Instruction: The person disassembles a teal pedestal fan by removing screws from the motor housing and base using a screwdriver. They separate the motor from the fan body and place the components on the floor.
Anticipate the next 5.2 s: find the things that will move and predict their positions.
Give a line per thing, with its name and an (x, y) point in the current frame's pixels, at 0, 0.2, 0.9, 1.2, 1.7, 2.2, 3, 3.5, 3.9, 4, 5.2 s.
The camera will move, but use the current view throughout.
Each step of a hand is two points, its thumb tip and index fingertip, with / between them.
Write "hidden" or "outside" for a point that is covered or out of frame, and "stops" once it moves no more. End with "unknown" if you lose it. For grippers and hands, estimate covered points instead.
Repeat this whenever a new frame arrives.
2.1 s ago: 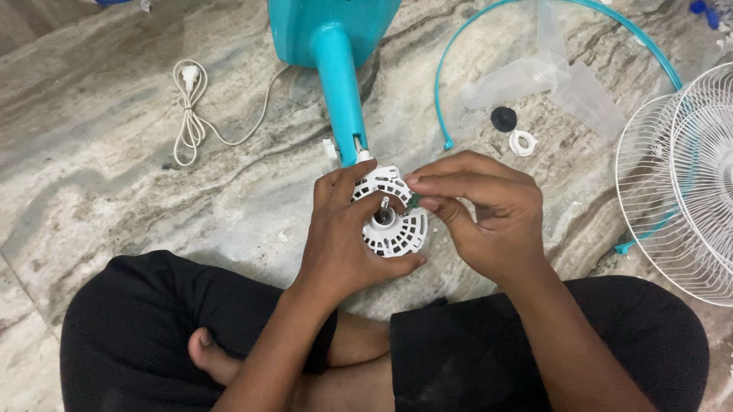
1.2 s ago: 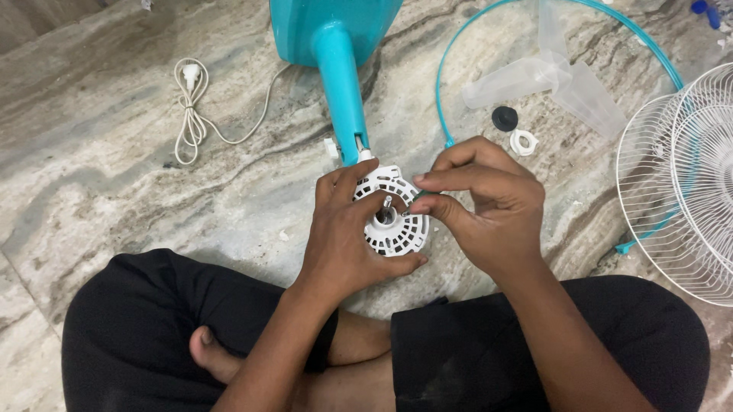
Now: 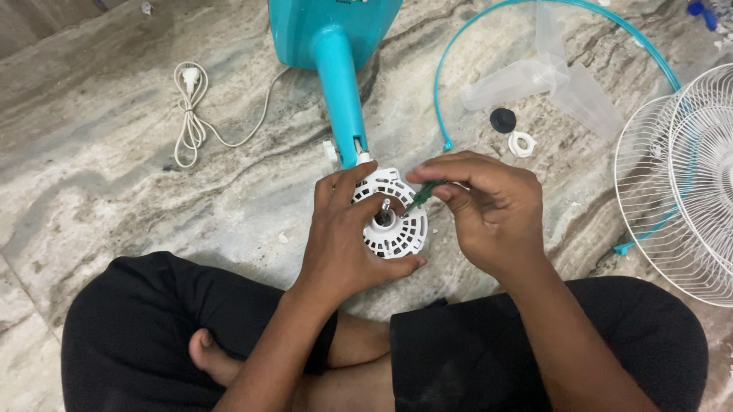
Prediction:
right hand: (432, 183)/(419, 172) (410, 219)/(416, 172) (412, 212)/(419, 177) (424, 197)/(424, 178) (408, 201)/(416, 173) (420, 188)/(416, 169) (416, 198)/(410, 176) (424, 189)/(423, 170) (409, 204)/(413, 168) (415, 197)/(421, 166) (431, 188)/(425, 160)

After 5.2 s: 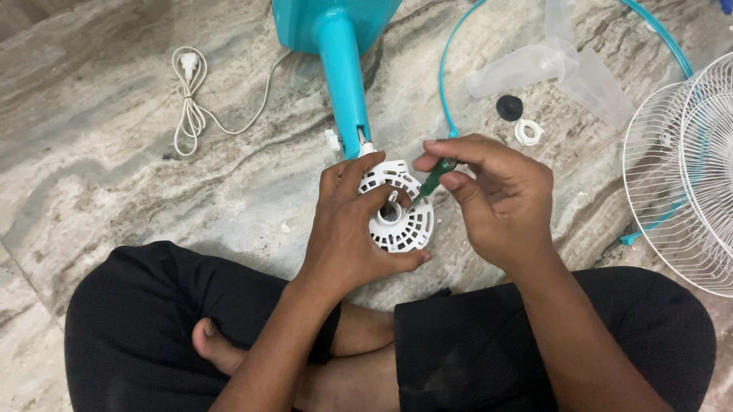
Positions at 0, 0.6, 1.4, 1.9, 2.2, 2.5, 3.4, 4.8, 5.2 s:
green-handled screwdriver: (433, 180) (456, 163) (437, 195) (428, 210) (427, 205) (435, 194) (466, 157) (444, 171) (442, 174)
left hand: (422, 262)/(398, 211) (424, 261)/(399, 210) (423, 261)/(400, 193) (420, 260)/(402, 195) (425, 260)/(403, 194) (424, 260)/(398, 184) (427, 261)/(399, 198) stops
right hand: (437, 175)/(431, 145) (460, 152)/(446, 129) (413, 217)/(416, 204) (413, 221)/(414, 212) (414, 215)/(422, 205) (414, 214)/(419, 201) (464, 140)/(463, 125) (434, 171)/(443, 154) (431, 181)/(425, 141)

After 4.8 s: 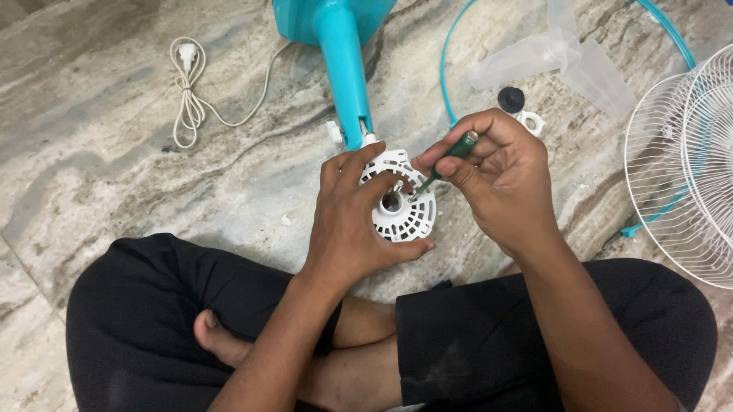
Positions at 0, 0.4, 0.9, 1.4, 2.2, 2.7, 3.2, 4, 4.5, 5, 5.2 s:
green-handled screwdriver: (447, 161) (444, 164) (443, 169) (444, 188) (427, 200) (440, 196) (442, 194) (447, 193) (493, 171) (594, 126) (591, 112)
small metal screw: (411, 200) (412, 199) (412, 201) (412, 199) hidden hidden hidden hidden (457, 182) hidden hidden
left hand: (427, 251)/(403, 193) (425, 250)/(402, 190) (425, 252)/(402, 192) (426, 249)/(403, 182) (425, 246)/(396, 159) (440, 244)/(401, 159) (441, 243)/(403, 159) (442, 248)/(405, 159) (443, 212)/(439, 174) (584, 146)/(580, 136) (567, 125)/(565, 118)
right hand: (436, 161)/(445, 143) (433, 172)/(427, 130) (423, 177)/(424, 138) (412, 204)/(420, 194) (413, 202)/(425, 195) (423, 207)/(434, 202) (425, 209)/(434, 200) (432, 202)/(437, 192) (474, 181)/(472, 184) (577, 132)/(563, 137) (563, 120)/(558, 128)

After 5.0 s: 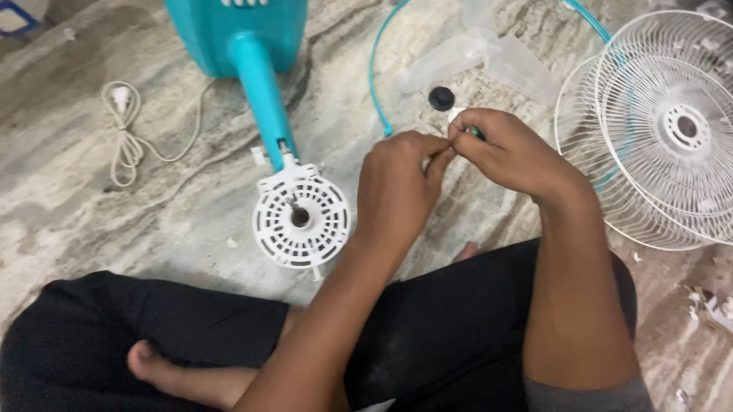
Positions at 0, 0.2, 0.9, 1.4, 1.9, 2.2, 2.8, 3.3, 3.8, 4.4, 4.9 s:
green-handled screwdriver: (473, 132) (479, 117) (461, 126) (449, 137) (447, 136) (447, 137) (459, 118) (418, 150) (391, 163) (336, 169) (353, 175)
left hand: (452, 154)/(449, 144) (451, 133)/(450, 127) (431, 147)/(438, 135) (423, 156)/(423, 144) (424, 158)/(422, 149) (423, 160)/(419, 149) (437, 127)/(443, 116) (347, 186)/(346, 168) (239, 208)/(235, 194) (246, 204)/(259, 187) (225, 202)/(264, 206)
right hand: (457, 140)/(451, 144) (455, 128)/(455, 135) (444, 145)/(445, 144) (434, 155)/(441, 152) (433, 155)/(438, 152) (434, 156)/(436, 155) (437, 128)/(428, 115) (398, 137)/(396, 146) (392, 151)/(384, 158) (316, 172)/(314, 185) (331, 172)/(323, 185)

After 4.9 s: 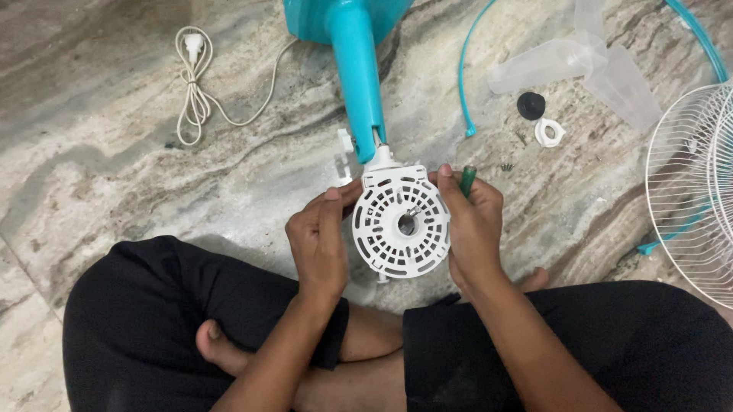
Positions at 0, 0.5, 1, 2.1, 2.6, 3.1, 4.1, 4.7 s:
green-handled screwdriver: (467, 180) (464, 183) (461, 190) (470, 192) (452, 172) (452, 167) (460, 187) (451, 222)
teal fan body with white motor housing: (401, 222) (399, 223) (398, 219) (397, 221) (391, 224) (397, 228) (374, 229) (382, 229)
left hand: (334, 188)/(363, 197) (347, 191)/(373, 199) (358, 191)/(375, 202) (362, 187)/(366, 185) (362, 186)/(370, 186) (372, 190)/(376, 188) (351, 188)/(349, 188) (320, 192)/(357, 185)
right hand: (443, 172)/(427, 183) (441, 173)/(426, 187) (439, 183)/(423, 179) (444, 180)/(427, 181) (416, 185)/(401, 175) (415, 188)/(409, 181) (411, 191)/(411, 182) (432, 206)/(420, 191)

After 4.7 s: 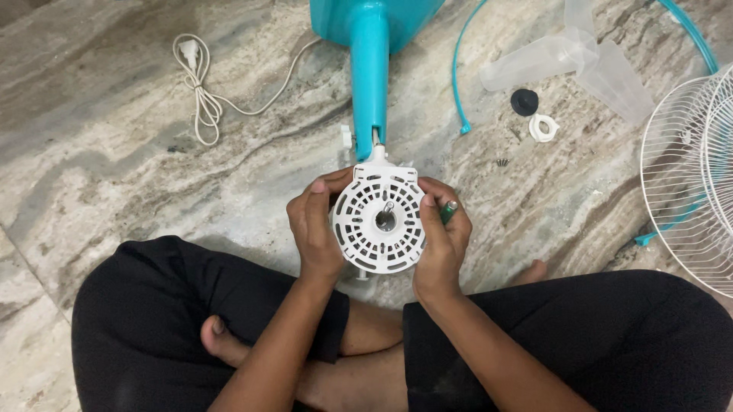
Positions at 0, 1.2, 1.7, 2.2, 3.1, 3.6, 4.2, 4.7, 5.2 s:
green-handled screwdriver: (448, 212) (453, 190) (445, 181) (438, 168) (453, 188) (452, 200) (456, 197) (484, 193) (455, 247)
teal fan body with white motor housing: (380, 220) (387, 215) (389, 214) (396, 220) (391, 220) (394, 221) (397, 221) (405, 222) (394, 223)
left hand: (319, 183)/(356, 177) (341, 168)/(355, 174) (347, 170)/(356, 168) (354, 173)/(365, 170) (350, 184)/(349, 189) (362, 204)/(357, 194) (361, 205)/(359, 199) (362, 234)/(361, 197) (401, 286)/(354, 185)
right hand: (429, 196)/(417, 182) (424, 193)/(405, 183) (415, 183)/(415, 174) (397, 182)/(417, 187) (430, 188)/(430, 212) (411, 232)/(420, 210) (414, 224)/(424, 201) (478, 177)/(469, 178) (450, 244)/(461, 232)

